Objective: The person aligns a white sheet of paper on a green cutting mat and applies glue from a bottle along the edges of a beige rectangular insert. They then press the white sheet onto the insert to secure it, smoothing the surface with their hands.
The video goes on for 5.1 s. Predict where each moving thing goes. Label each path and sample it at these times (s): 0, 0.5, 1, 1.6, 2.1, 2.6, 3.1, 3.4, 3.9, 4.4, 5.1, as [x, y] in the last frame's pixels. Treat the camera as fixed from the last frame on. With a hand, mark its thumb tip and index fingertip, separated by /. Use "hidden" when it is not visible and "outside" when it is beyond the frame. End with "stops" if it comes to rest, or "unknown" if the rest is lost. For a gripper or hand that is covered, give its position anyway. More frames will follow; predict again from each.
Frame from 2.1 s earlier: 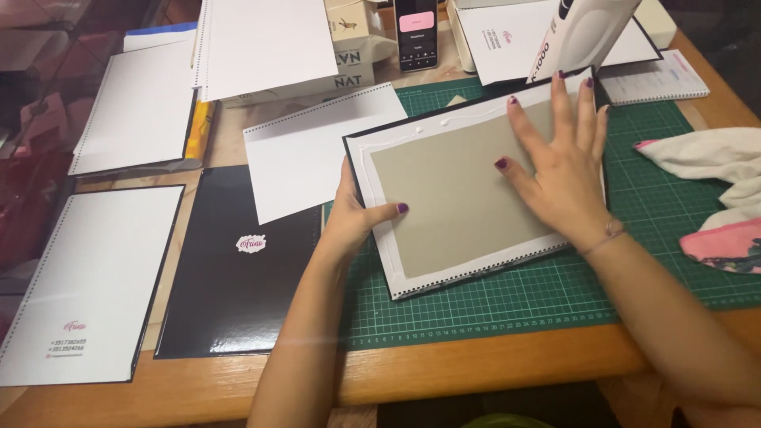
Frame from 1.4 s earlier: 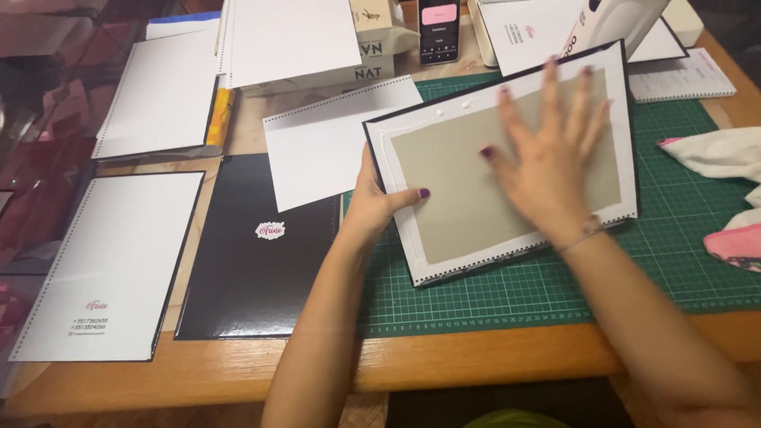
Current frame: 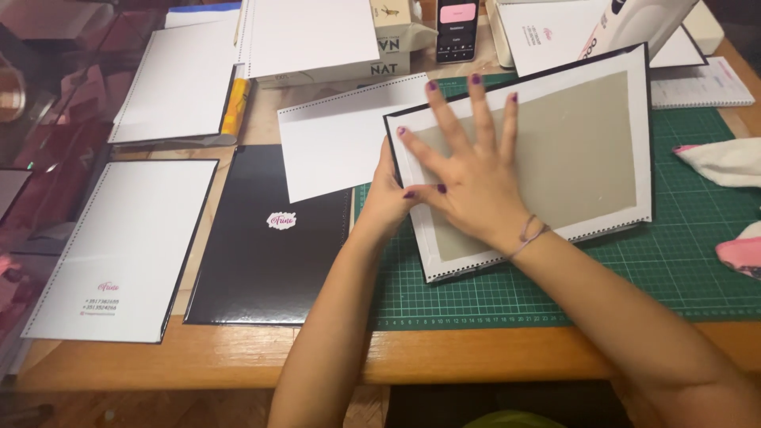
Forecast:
cover board with beige insert: [528, 166] [522, 166] [518, 165] [519, 194] [529, 142] [509, 159] [501, 161] [498, 158] [497, 157] [498, 159] [492, 156]
left hand: [442, 181]/[397, 121] [441, 180]/[410, 121] [432, 183]/[404, 129] [421, 191]/[406, 130] [343, 136]/[371, 114] [430, 173]/[390, 132] [428, 170]/[388, 129] stops
right hand: [399, 194]/[394, 129] [400, 196]/[395, 128] [468, 191]/[473, 104] [525, 155]/[491, 52] [581, 126]/[613, 30] [464, 175]/[460, 104] [413, 145]/[412, 83] [419, 136]/[423, 73] [491, 111]/[488, 71] [490, 74]/[481, 33] [448, 103]/[439, 55]

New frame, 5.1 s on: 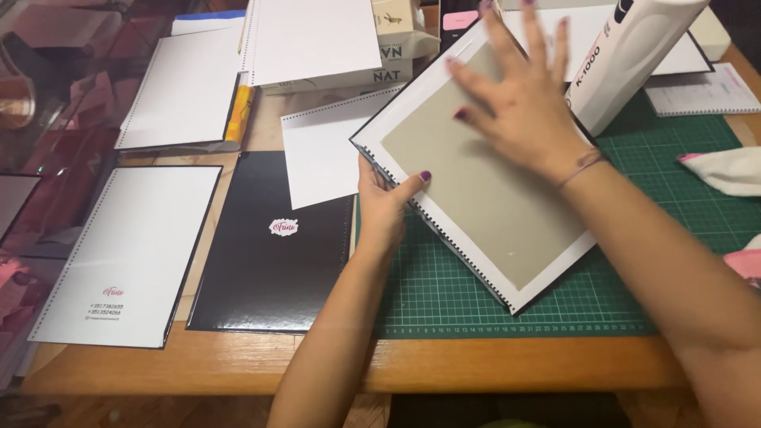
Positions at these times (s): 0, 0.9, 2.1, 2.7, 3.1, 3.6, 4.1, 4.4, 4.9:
cover board with beige insert: [495, 164] [495, 168] [499, 248] [512, 246] [515, 255] stops
white and pink floral towel: [737, 202] [737, 202] [737, 202] [737, 202] [737, 202] [737, 202] outside outside outside
left hand: [426, 175]/[388, 139] [425, 176]/[389, 141] [531, 197]/[570, 172] [542, 201]/[563, 158] [512, 193]/[497, 198] [638, 274]/[622, 275] outside/[718, 211] [649, 214]/[670, 215] [696, 216]/[686, 211]
right hand: [450, 111]/[443, 63] [485, 91]/[481, 52] [678, 186]/[597, 169] [646, 193]/[574, 186] [656, 163]/[570, 193] [727, 245]/[707, 222] outside/[757, 167] [731, 209]/[721, 205] [756, 234]/[745, 221]

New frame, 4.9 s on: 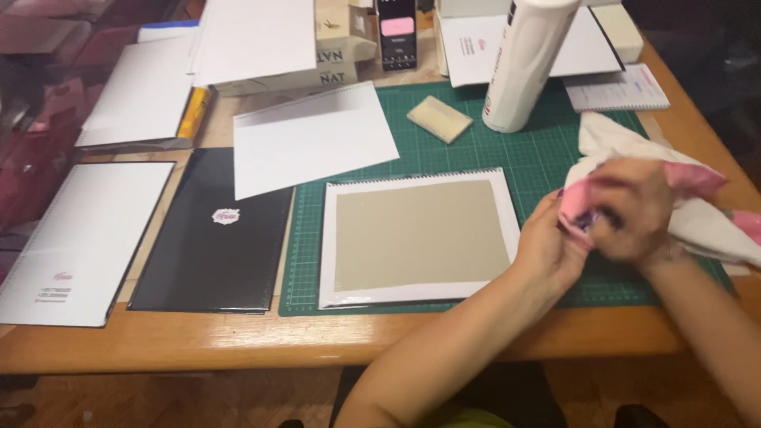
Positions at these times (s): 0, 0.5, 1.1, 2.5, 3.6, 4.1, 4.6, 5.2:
white punched sheet of paper: [313, 138] [313, 138] [313, 138] [318, 141] [443, 224] [442, 237] stops
white and pink floral towel: [654, 190] [631, 172] [620, 161] [570, 147] stops
left hand: [572, 196]/[565, 192] [579, 180]/[581, 171] [558, 151]/[555, 133] [240, 141]/[218, 123] [317, 196]/[301, 157] [319, 200]/[324, 187] [333, 212]/[333, 192] [334, 212]/[332, 187]
right hand: [599, 206]/[589, 194] [593, 217]/[594, 206] [612, 169]/[610, 153] [369, 135]/[365, 91] [517, 195]/[541, 144] [505, 206]/[526, 155] [500, 202]/[521, 152] [498, 202]/[519, 152]

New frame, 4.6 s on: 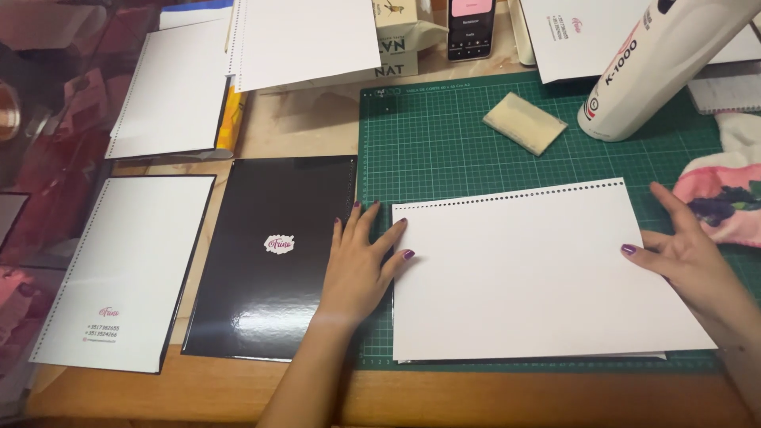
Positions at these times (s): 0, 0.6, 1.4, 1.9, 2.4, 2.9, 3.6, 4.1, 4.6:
white punched sheet of paper: [531, 273] [531, 274] [519, 278] stops
left hand: [408, 253]/[404, 224] [408, 251]/[401, 217] [404, 251]/[400, 220] [404, 253]/[401, 220] [403, 254]/[401, 220] [405, 254]/[401, 220] [406, 254]/[400, 219] [405, 245]/[398, 209] [370, 222]/[357, 194]
right hand: [625, 249]/[652, 182] [624, 250]/[649, 183] [631, 249]/[618, 223] [631, 246]/[614, 223] [629, 247]/[616, 224] [634, 245]/[628, 218] [607, 256]/[598, 223] [627, 241]/[624, 210] [645, 233]/[655, 194]

